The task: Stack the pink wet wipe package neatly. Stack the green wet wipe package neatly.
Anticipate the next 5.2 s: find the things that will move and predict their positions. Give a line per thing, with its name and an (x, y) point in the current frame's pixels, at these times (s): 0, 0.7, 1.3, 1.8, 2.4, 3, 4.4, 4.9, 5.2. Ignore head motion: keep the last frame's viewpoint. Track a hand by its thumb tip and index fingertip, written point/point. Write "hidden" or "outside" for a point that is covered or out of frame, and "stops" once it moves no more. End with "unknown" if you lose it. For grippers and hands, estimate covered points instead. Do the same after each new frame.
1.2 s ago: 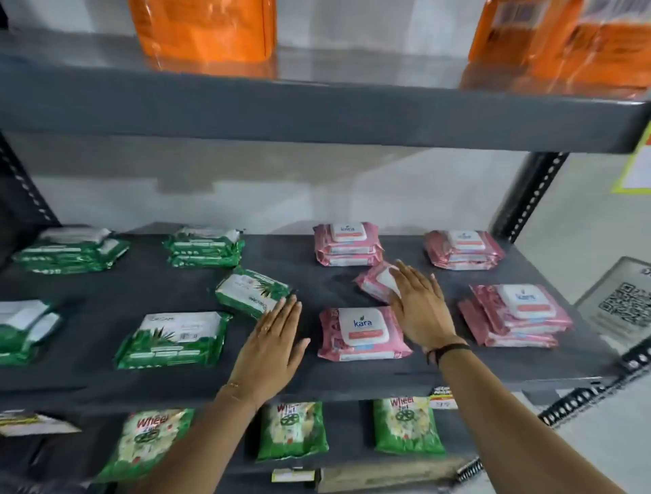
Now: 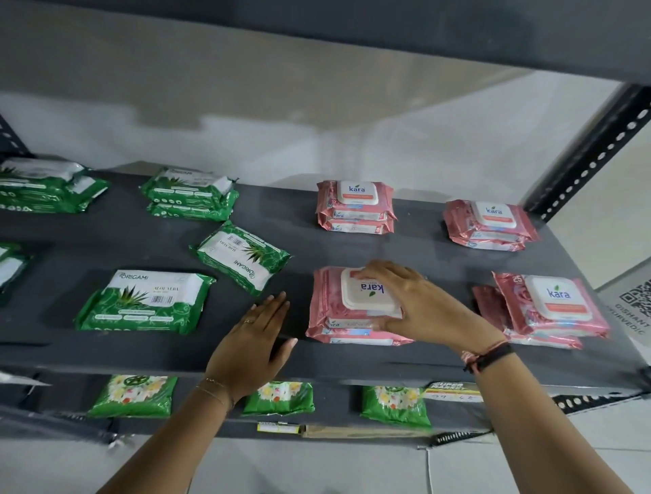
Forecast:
pink Kara wet wipe pack: (358, 297) (369, 309) (358, 302) stops
green Origami wet wipe pack: (242, 257) (242, 257) (242, 257) (242, 257) (242, 257) (232, 255) (135, 292) (130, 294) (125, 292)
left hand: (297, 329)/(281, 308) (297, 329)/(280, 308) (297, 327)/(281, 307) (298, 329)/(282, 305) (222, 302)/(212, 271) (100, 327)/(88, 298) (94, 328)/(93, 298) stops
right hand: (369, 325)/(355, 273) (416, 293)/(345, 267) (374, 320)/(348, 261) (358, 328)/(356, 264) (283, 256)/(292, 221) (215, 271)/(234, 232) (162, 283)/(95, 264) (135, 313)/(110, 253) (113, 316)/(113, 250)

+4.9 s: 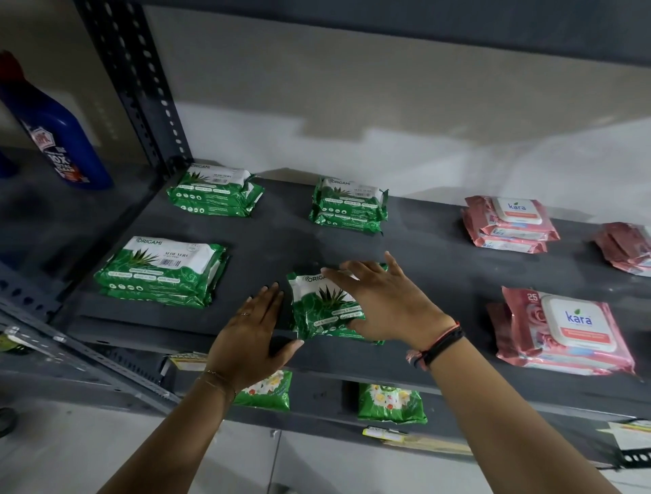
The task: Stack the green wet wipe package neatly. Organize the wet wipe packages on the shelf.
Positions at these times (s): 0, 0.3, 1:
green Origami wet wipe pack: (335, 301) (332, 299) (355, 304)
left hand: (302, 331)/(277, 299) (304, 332)/(280, 297) (369, 271)/(335, 242)
right hand: (347, 321)/(322, 262) (331, 323)/(324, 259) (538, 296)/(540, 268)

